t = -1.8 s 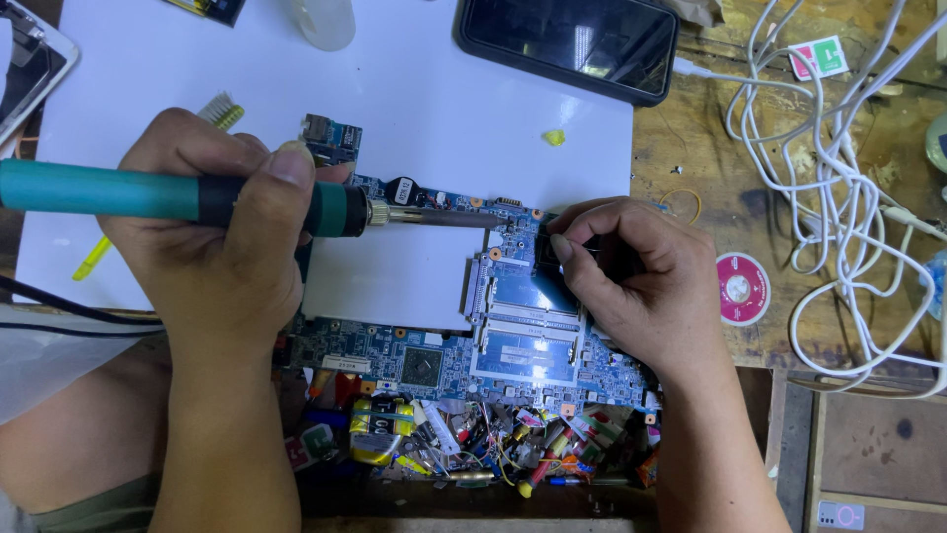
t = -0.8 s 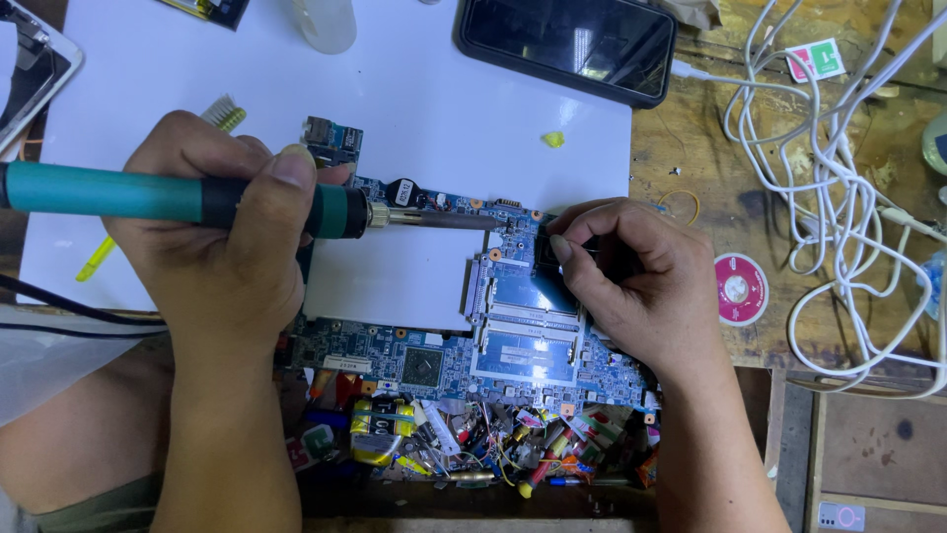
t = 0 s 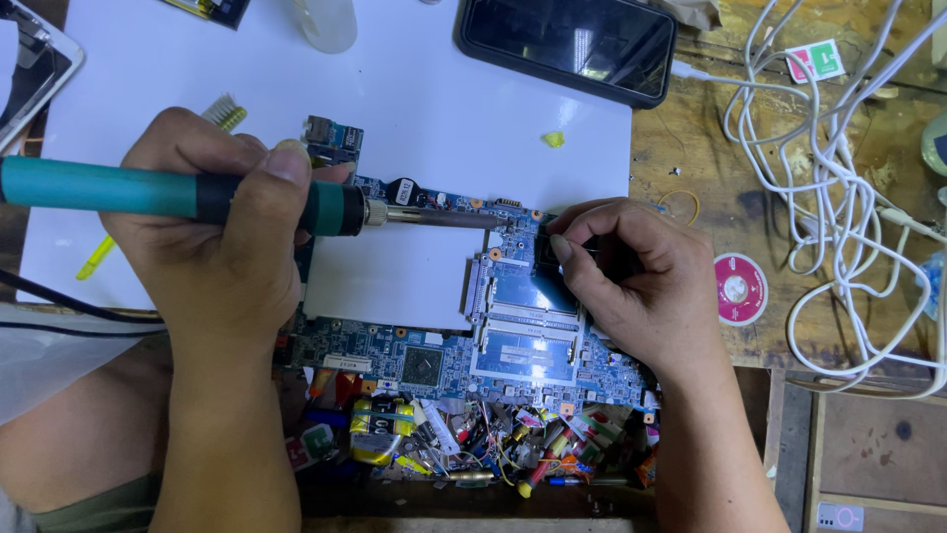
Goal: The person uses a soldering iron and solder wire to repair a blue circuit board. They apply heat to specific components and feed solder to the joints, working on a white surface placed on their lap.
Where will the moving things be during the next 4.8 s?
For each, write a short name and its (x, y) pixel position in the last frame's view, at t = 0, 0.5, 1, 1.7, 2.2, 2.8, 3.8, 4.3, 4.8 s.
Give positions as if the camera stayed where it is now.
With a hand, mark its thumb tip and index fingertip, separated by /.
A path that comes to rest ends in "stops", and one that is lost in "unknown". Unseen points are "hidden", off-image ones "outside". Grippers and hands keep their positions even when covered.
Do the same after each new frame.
teal-handled soldering iron: (327, 209) (333, 211) (317, 203) (317, 196) (317, 196) (317, 194) (320, 196) (260, 190) (180, 186)
thin piece of solder wire: (545, 231) (545, 231) (546, 234) (547, 229) (550, 222) (555, 219) (536, 243) (565, 223) (616, 217)
left hand: (282, 147)/(267, 182) (294, 149)/(269, 181) (269, 144)/(262, 189) (273, 140)/(260, 183) (275, 138)/(257, 181) (273, 137)/(258, 174) (278, 139)/(263, 176) (203, 149)/(213, 169) (125, 166)/(173, 204)
right hand: (564, 246)/(574, 245) (565, 245)/(576, 246) (566, 249)/(576, 247) (567, 247)/(579, 244) (585, 225)/(589, 223) (591, 220)/(596, 217) (577, 245)/(578, 245) (598, 233)/(600, 227) (665, 211)/(668, 211)

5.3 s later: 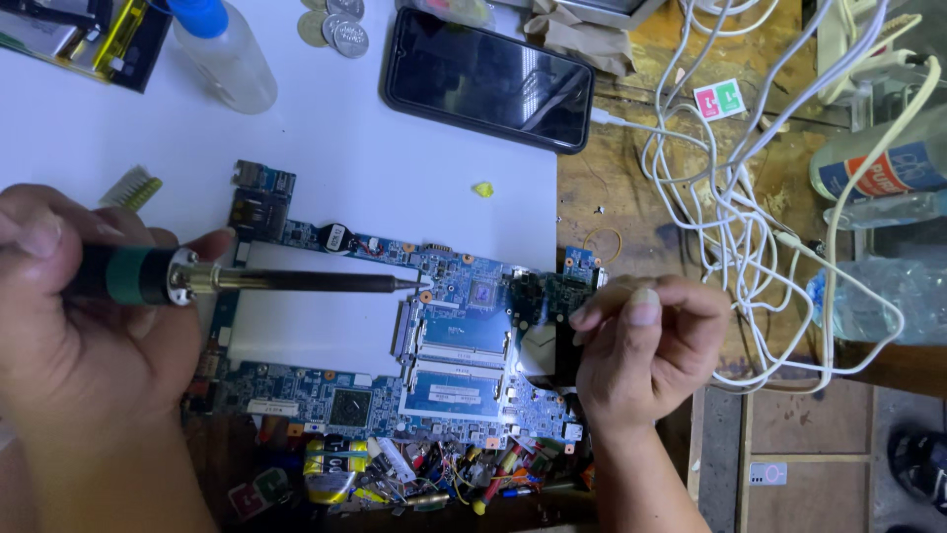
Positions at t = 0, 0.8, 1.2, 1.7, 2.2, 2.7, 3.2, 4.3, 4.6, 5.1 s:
teal-handled soldering iron: (127, 275) (176, 289) (181, 306) (188, 300) (207, 282) (209, 277) (214, 277) (231, 285) (230, 292) (232, 313)
thin piece of solder wire: (589, 306) (644, 328) (561, 374) (563, 366) (562, 368) (566, 369) (566, 369) (565, 376) (568, 382) (576, 395)
left hand: (59, 251)/(100, 287) (107, 252)/(144, 279) (114, 279)/(159, 301) (125, 272)/(171, 298) (139, 241)/(169, 277) (140, 228)/(167, 268) (146, 231)/(165, 264) (191, 243)/(179, 274) (198, 249)/(179, 270) (200, 279)/(180, 282)
right hand: (645, 299)/(648, 299) (705, 325)/(718, 320) (592, 373)/(599, 370) (596, 364)/(601, 364) (598, 367)/(603, 364) (599, 369)/(607, 364) (598, 370)/(606, 367) (600, 372)/(606, 368) (600, 377)/(611, 371) (611, 388)/(613, 383)

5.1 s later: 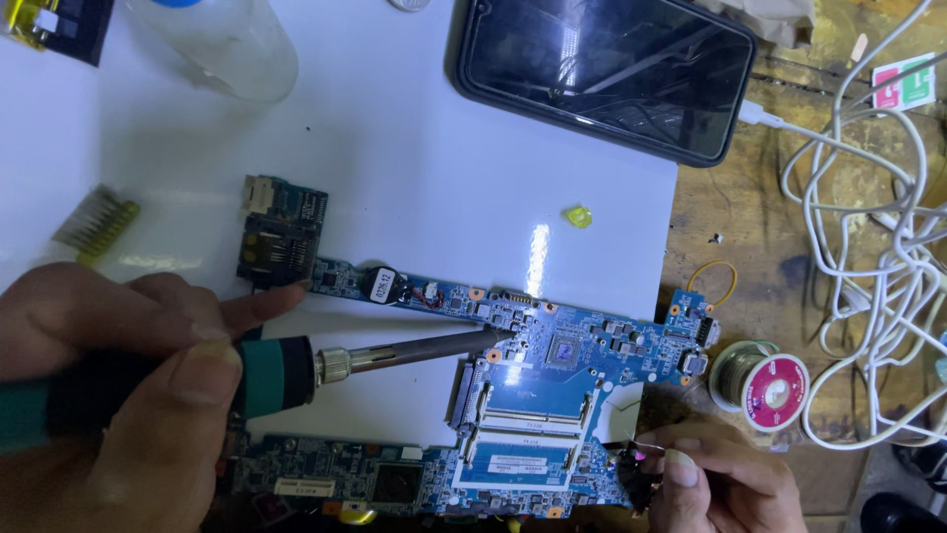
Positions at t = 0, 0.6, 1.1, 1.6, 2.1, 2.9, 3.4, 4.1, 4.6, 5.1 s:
teal-handled soldering iron: (263, 376) (256, 392) (260, 390) (242, 384) (250, 410) (256, 391) stops
left hand: (219, 335)/(190, 329) (205, 360)/(207, 375) (205, 344)/(209, 374) (239, 352)/(234, 347) (217, 359)/(224, 390) (216, 376)/(207, 338) (232, 378)/(223, 332) (220, 374)/(213, 334) (224, 372)/(211, 337) (228, 369)/(216, 342)

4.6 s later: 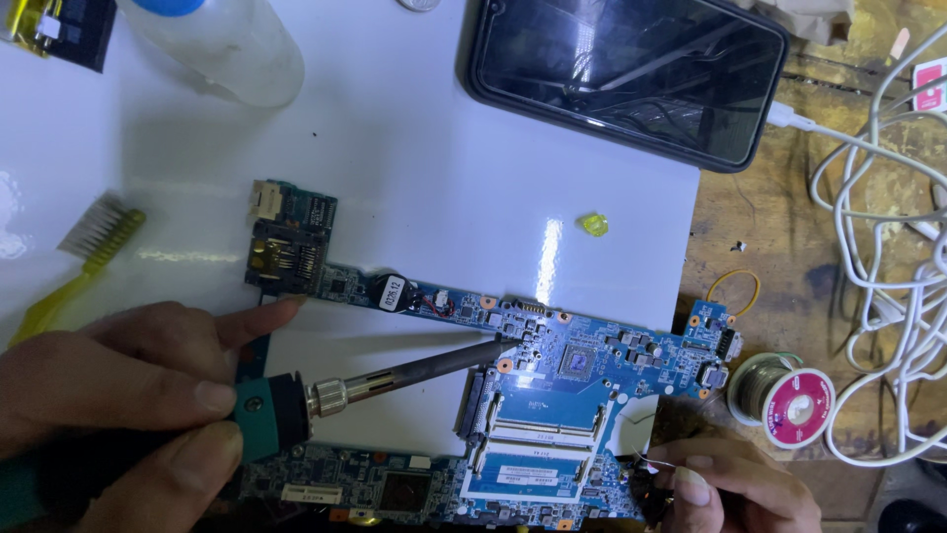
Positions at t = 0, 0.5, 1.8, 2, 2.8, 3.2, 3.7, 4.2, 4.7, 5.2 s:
left hand: (221, 403)/(204, 374) (225, 400)/(208, 379) (223, 398)/(198, 379) (225, 394)/(204, 381) (227, 398)/(208, 383) (233, 392)/(211, 391) (236, 390)/(217, 391) (232, 393)/(212, 390) (235, 394)/(216, 394) (239, 392)/(216, 401)

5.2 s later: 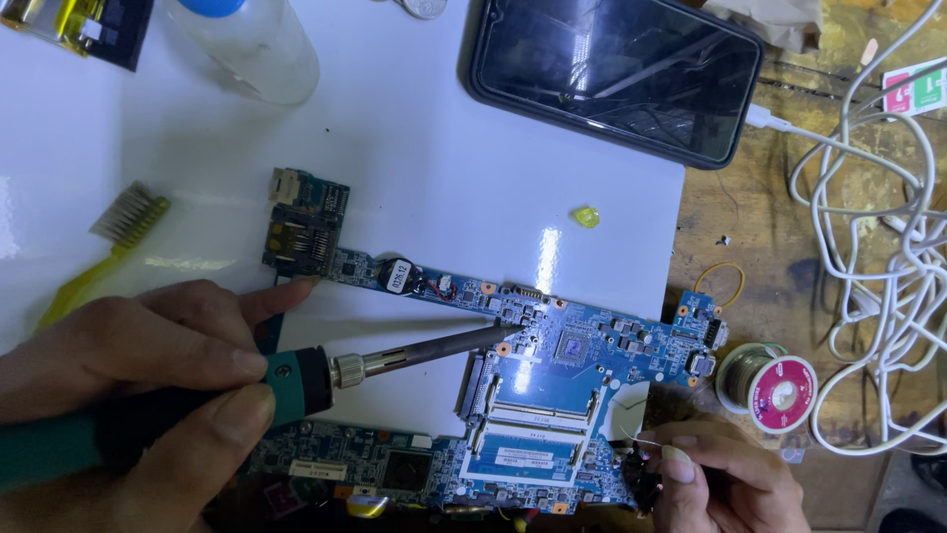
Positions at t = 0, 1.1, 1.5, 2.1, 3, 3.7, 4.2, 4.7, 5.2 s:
left hand: (259, 367)/(238, 374) (262, 373)/(242, 376) (255, 373)/(244, 362) (252, 365)/(237, 360) (265, 369)/(245, 356) (254, 369)/(234, 356) (262, 370)/(239, 364) (257, 360)/(239, 359) (251, 358)/(237, 353)

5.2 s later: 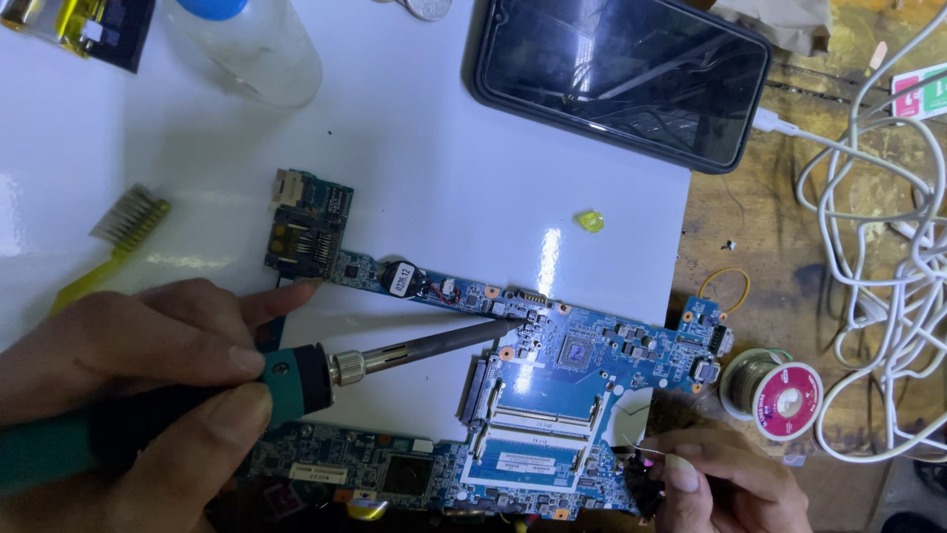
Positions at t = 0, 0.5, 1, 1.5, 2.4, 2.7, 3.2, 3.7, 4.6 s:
left hand: (252, 364)/(238, 359) (264, 378)/(239, 374) (240, 373)/(220, 348) (263, 367)/(244, 363) (254, 362)/(239, 367) (260, 363)/(242, 372) (263, 363)/(247, 365) (267, 363)/(250, 350) (261, 362)/(245, 364)

